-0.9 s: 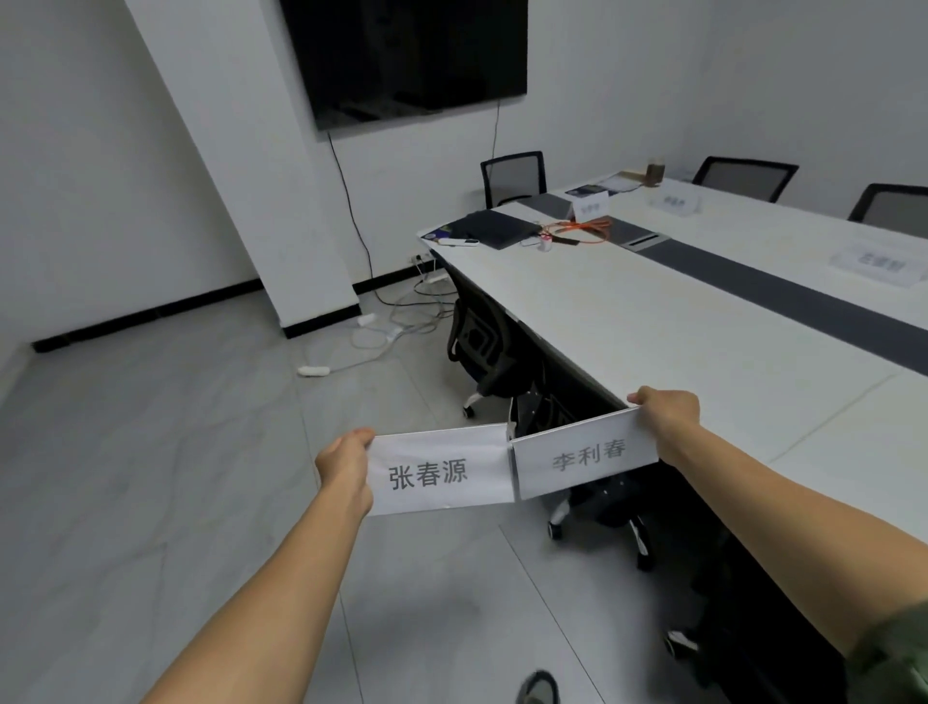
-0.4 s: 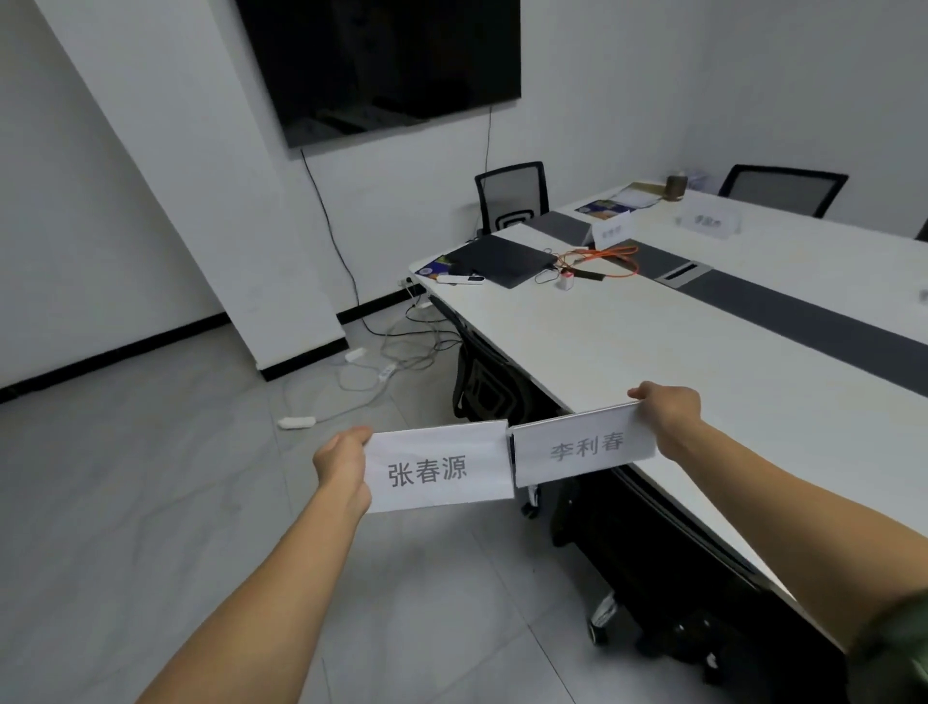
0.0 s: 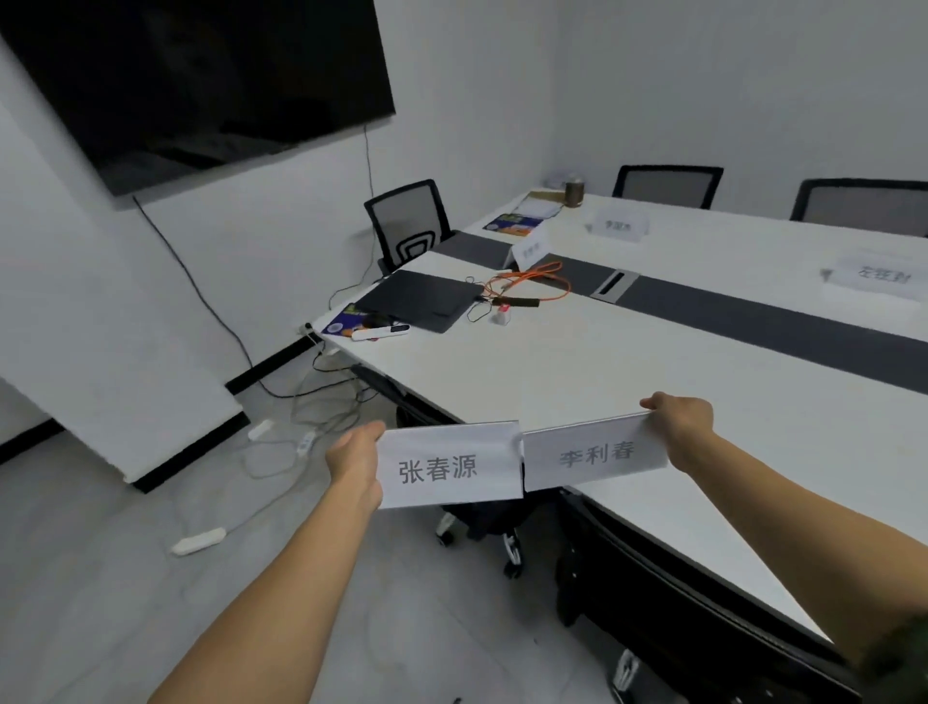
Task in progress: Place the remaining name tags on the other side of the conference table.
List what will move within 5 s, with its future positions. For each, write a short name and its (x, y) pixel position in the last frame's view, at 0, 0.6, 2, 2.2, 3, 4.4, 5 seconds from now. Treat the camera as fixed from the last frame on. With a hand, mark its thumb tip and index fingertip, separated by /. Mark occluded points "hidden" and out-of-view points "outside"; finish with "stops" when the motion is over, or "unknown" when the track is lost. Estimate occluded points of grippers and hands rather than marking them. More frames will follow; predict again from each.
white name tag reading 张春源: (448, 464) (559, 409) (578, 389) stops
white name tag reading 李利春: (594, 451) (690, 418) (675, 386) (683, 389) (763, 374) (766, 389) (766, 389)
left hand: (384, 427)/(381, 434) (530, 357)/(527, 360) (654, 341)/(653, 340) (662, 362)/(655, 359) (727, 361)/(725, 360) (540, 333)/(544, 336) (512, 354)/(513, 356)
right hand: (646, 404)/(644, 412) (753, 408)/(745, 413) (738, 425)/(743, 447) (734, 418)/(729, 421) (820, 381)/(815, 374) (642, 356)/(643, 357) (600, 355)/(619, 355)

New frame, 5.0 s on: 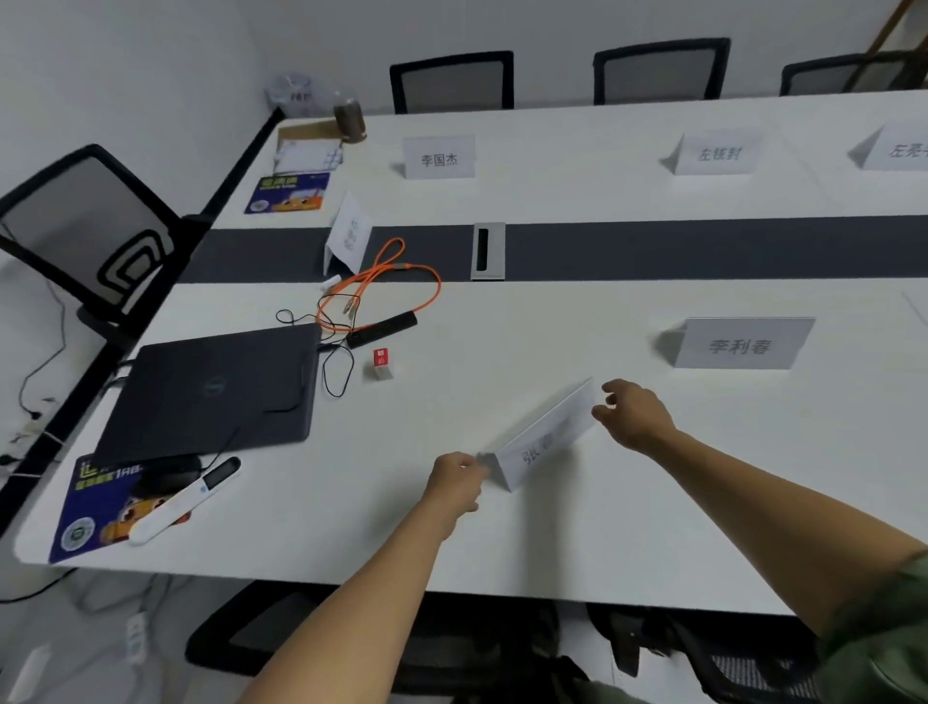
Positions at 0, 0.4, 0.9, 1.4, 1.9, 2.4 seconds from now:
white name tag reading 张春源: (544, 434) (532, 422) (448, 399) (426, 374) (427, 358) (428, 359)
left hand: (482, 472)/(482, 471) (481, 423)/(482, 422) (389, 377)/(388, 375) (362, 343)/(360, 342) (365, 332)/(363, 328) (363, 336)/(368, 339)
right hand: (597, 407)/(607, 387) (567, 384)/(581, 365) (481, 364)/(500, 351) (448, 354)/(470, 347) (441, 343)/(473, 326) (436, 349)/(471, 327)

